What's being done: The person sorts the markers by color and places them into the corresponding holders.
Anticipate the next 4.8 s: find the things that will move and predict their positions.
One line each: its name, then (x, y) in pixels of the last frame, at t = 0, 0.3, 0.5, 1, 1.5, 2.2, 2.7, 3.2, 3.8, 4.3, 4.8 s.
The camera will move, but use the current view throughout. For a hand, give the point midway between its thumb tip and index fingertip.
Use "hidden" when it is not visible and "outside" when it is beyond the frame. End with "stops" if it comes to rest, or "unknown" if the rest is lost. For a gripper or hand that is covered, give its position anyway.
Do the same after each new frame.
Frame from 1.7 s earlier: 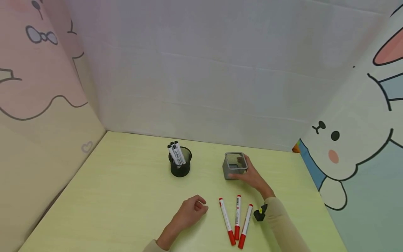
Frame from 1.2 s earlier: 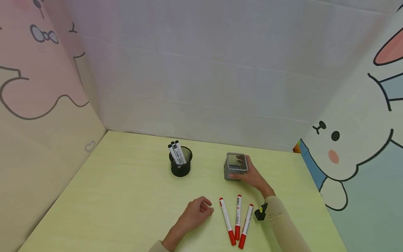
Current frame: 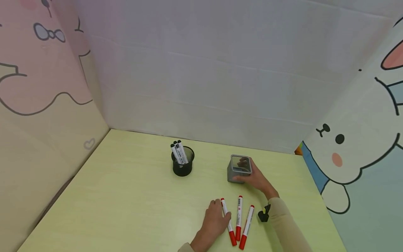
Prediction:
white marker with red cap: (229, 222) (228, 221) (227, 222) (226, 222) (226, 218) (229, 208) (231, 199) (231, 189) (232, 175) (233, 165) (233, 156)
left hand: (225, 208) (226, 209) (225, 210) (225, 211) (228, 208) (229, 198) (231, 190) (231, 181) (231, 169) (232, 159) (230, 151)

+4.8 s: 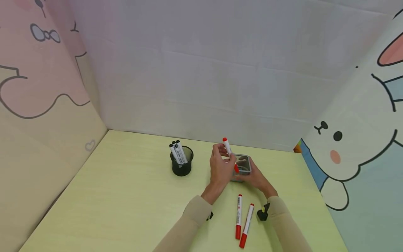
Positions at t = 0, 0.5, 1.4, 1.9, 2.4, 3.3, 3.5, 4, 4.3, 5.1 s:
white marker with red cap: (231, 155) (230, 154) (234, 162) stops
left hand: (228, 150) (228, 150) (233, 158) (233, 159) (232, 161) (228, 168) (228, 172) (230, 186) (233, 194) (237, 202)

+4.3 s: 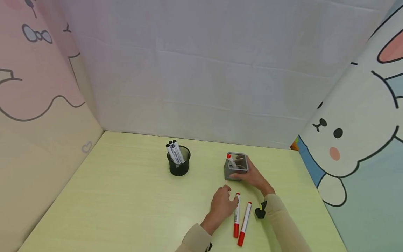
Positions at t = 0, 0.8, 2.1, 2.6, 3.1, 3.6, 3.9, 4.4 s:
white marker with red cap: (237, 215) (237, 215) (234, 197) (236, 179) (233, 164) (229, 156) (228, 154) (228, 158)
left hand: (233, 195) (237, 203) (237, 186) (236, 170) (229, 156) (225, 148) (224, 149) (224, 153)

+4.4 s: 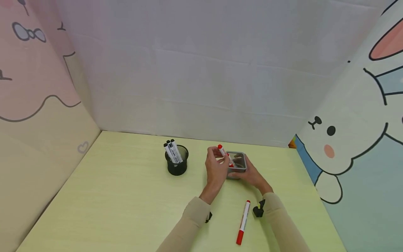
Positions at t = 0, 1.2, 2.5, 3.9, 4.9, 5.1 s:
white marker with red cap: (244, 223) (244, 223) (244, 223) (244, 222) (241, 213) (240, 209)
left hand: (223, 152) (225, 160) (237, 193) (245, 214) (241, 207) (241, 202)

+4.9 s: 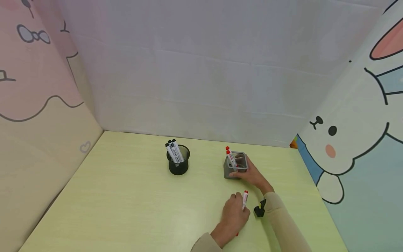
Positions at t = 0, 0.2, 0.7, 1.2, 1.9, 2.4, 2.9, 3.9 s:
white marker with red cap: (242, 212) (241, 208) (238, 195) (239, 179) (233, 161) (228, 152) (229, 155) hidden
left hand: (242, 206) (242, 201) (240, 186) (239, 172) (232, 154) (226, 147) (226, 150) unknown

